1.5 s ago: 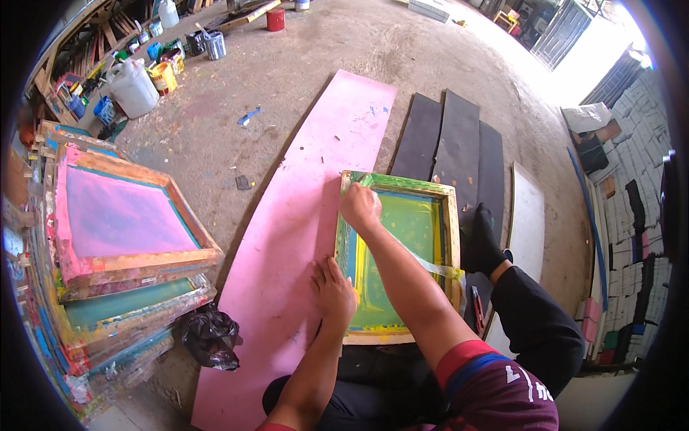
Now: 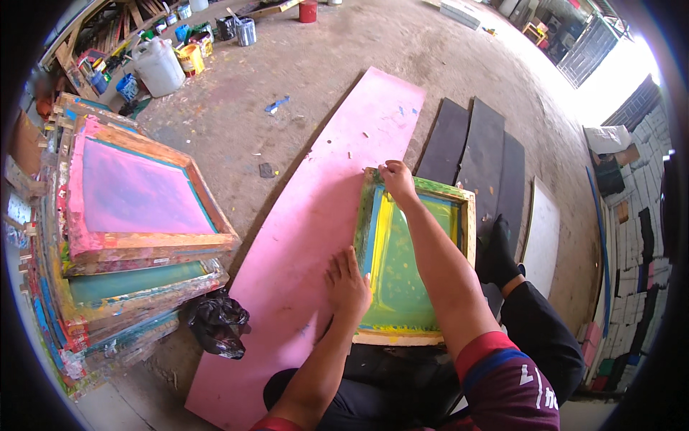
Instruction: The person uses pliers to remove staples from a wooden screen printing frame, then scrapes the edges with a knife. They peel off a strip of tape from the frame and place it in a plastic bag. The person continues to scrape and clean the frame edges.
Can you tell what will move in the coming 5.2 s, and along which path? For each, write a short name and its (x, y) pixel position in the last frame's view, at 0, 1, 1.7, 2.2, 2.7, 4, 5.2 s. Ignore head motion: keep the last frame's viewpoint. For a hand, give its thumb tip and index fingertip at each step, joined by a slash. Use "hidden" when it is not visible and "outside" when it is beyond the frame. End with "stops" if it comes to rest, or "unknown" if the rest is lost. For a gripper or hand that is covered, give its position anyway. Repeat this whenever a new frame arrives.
green wooden screen printing frame: (415, 259) (403, 249) (401, 251) stops
paint-stained strip of tape: (379, 237) (443, 299) (443, 299) (367, 258) (379, 249) (399, 243) (409, 315)
left hand: (356, 277)/(338, 251) (355, 272)/(338, 250) (357, 274)/(334, 249) (357, 273)/(335, 250) (359, 271)/(334, 251) (357, 271)/(337, 252) (408, 307)/(410, 308)
right hand: (370, 163)/(373, 168) (298, 222)/(313, 230) (354, 178)/(360, 170) (352, 209)/(352, 207) (360, 198)/(364, 196) (352, 219)/(361, 222) (412, 316)/(410, 312)

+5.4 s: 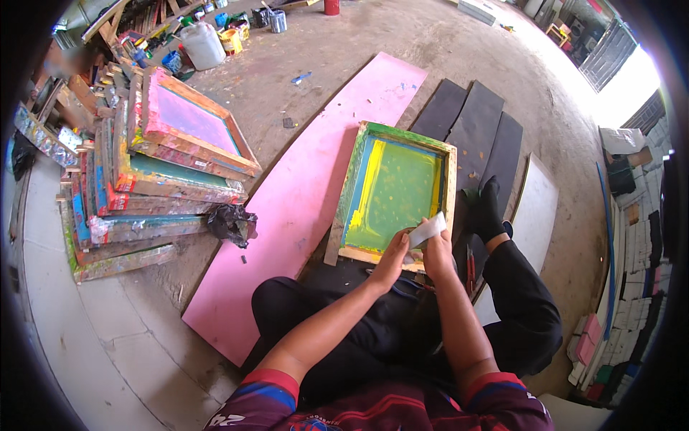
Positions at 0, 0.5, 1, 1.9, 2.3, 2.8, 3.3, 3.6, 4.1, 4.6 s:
paint-stained strip of tape: (426, 231) (430, 271) (405, 277) (374, 272) (361, 248) (304, 240) (241, 235) (234, 232) (223, 228) (211, 224)
black plastic bag: (230, 223) (230, 223) (230, 223) (230, 223) (230, 223) (230, 223) (231, 229) (232, 226) (226, 231) (208, 238)
left hand: (402, 233)/(413, 231) (401, 244)/(414, 249) (378, 233)/(389, 254) (348, 244)/(371, 248) (317, 246)/(364, 241) (276, 236)/(309, 247) (241, 249)/(239, 246) (236, 254)/(227, 245) (228, 261)/(218, 251) (201, 261)/(193, 255)
right hand: (424, 227)/(419, 223) (414, 278)/(416, 261) (423, 272)/(426, 266) (368, 283)/(378, 260) (356, 247)/(358, 234) (304, 238)/(309, 233) (237, 234)/(245, 242) (233, 214)/(227, 216) (233, 241)/(242, 237) (234, 244)/(213, 230)

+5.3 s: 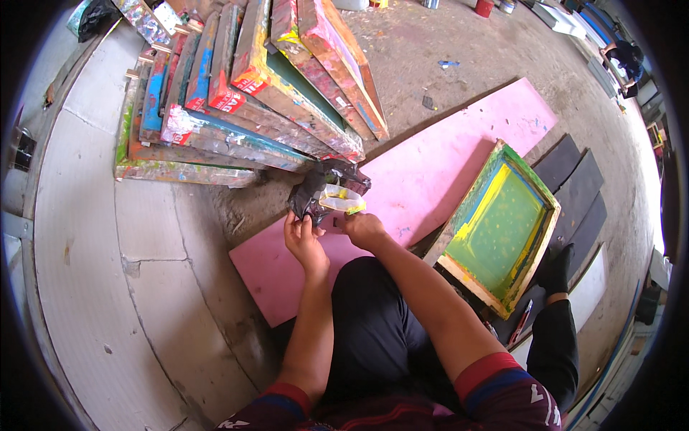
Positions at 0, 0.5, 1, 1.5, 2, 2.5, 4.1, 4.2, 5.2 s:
green wooden screen printing frame: (498, 226) (498, 226) (498, 226) (498, 226) (499, 226) (491, 220) (533, 206) (533, 207) (512, 201)
paint-stained strip of tape: (342, 199) (343, 200) (339, 199) (331, 190) (341, 199) stops
black plastic bag: (325, 187) (325, 189) (326, 189) (332, 189) (338, 196) stops
left hand: (306, 216)/(294, 206) (306, 217)/(297, 208) (307, 217)/(298, 208) (313, 219)/(303, 209) (381, 241)/(358, 225) (454, 290)/(460, 264) (467, 259)/(476, 234) (466, 261)/(476, 237) (411, 240)/(399, 211)
right hand: (347, 231)/(342, 225) (343, 227)/(335, 222) (348, 209)/(359, 200) (331, 208)/(332, 195) (425, 239)/(430, 236) (471, 300)/(487, 290) (562, 261)/(567, 251) (569, 263)/(578, 253) (619, 258)/(619, 236)

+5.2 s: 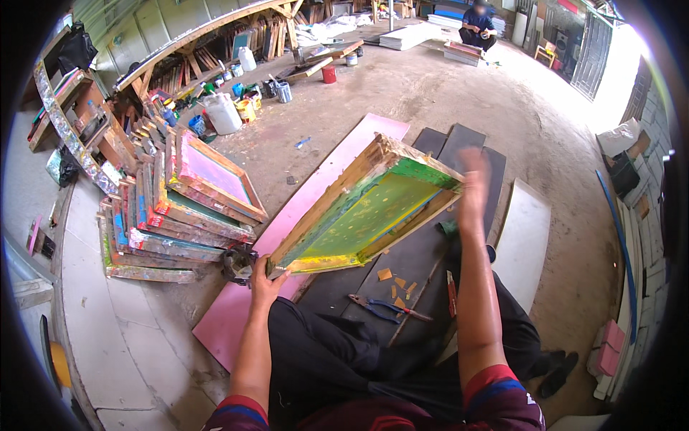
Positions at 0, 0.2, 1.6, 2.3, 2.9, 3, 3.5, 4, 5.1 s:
green wooden screen printing frame: (364, 210) (361, 208) (347, 203) (359, 231) (357, 244) (360, 242) (360, 230) (366, 230) (367, 227)
left hand: (289, 272)/(271, 256) (289, 270)/(270, 253) (270, 242)/(267, 230) (315, 266)/(324, 268) (314, 267)/(322, 270) (315, 264)/(322, 267) (348, 265)/(357, 278) (343, 273)/(342, 254) (356, 277)/(348, 263)
right hand: (452, 173)/(447, 160) (439, 177)/(444, 162) (396, 221)/(395, 220) (412, 213)/(418, 209) (422, 265)/(439, 256) (421, 274)/(441, 267) (404, 261)/(424, 249) (407, 276)/(418, 275) (437, 293)/(445, 284)

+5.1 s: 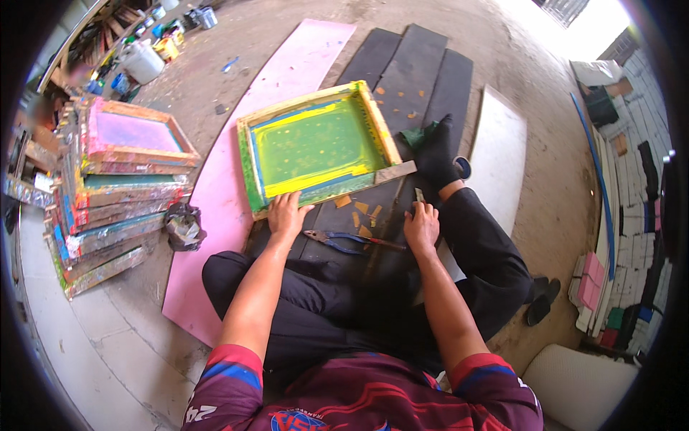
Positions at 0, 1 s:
red-handled screwdriver: (385, 244) (378, 226)
right hand: (408, 215)/(416, 204) (383, 239)/(391, 228)

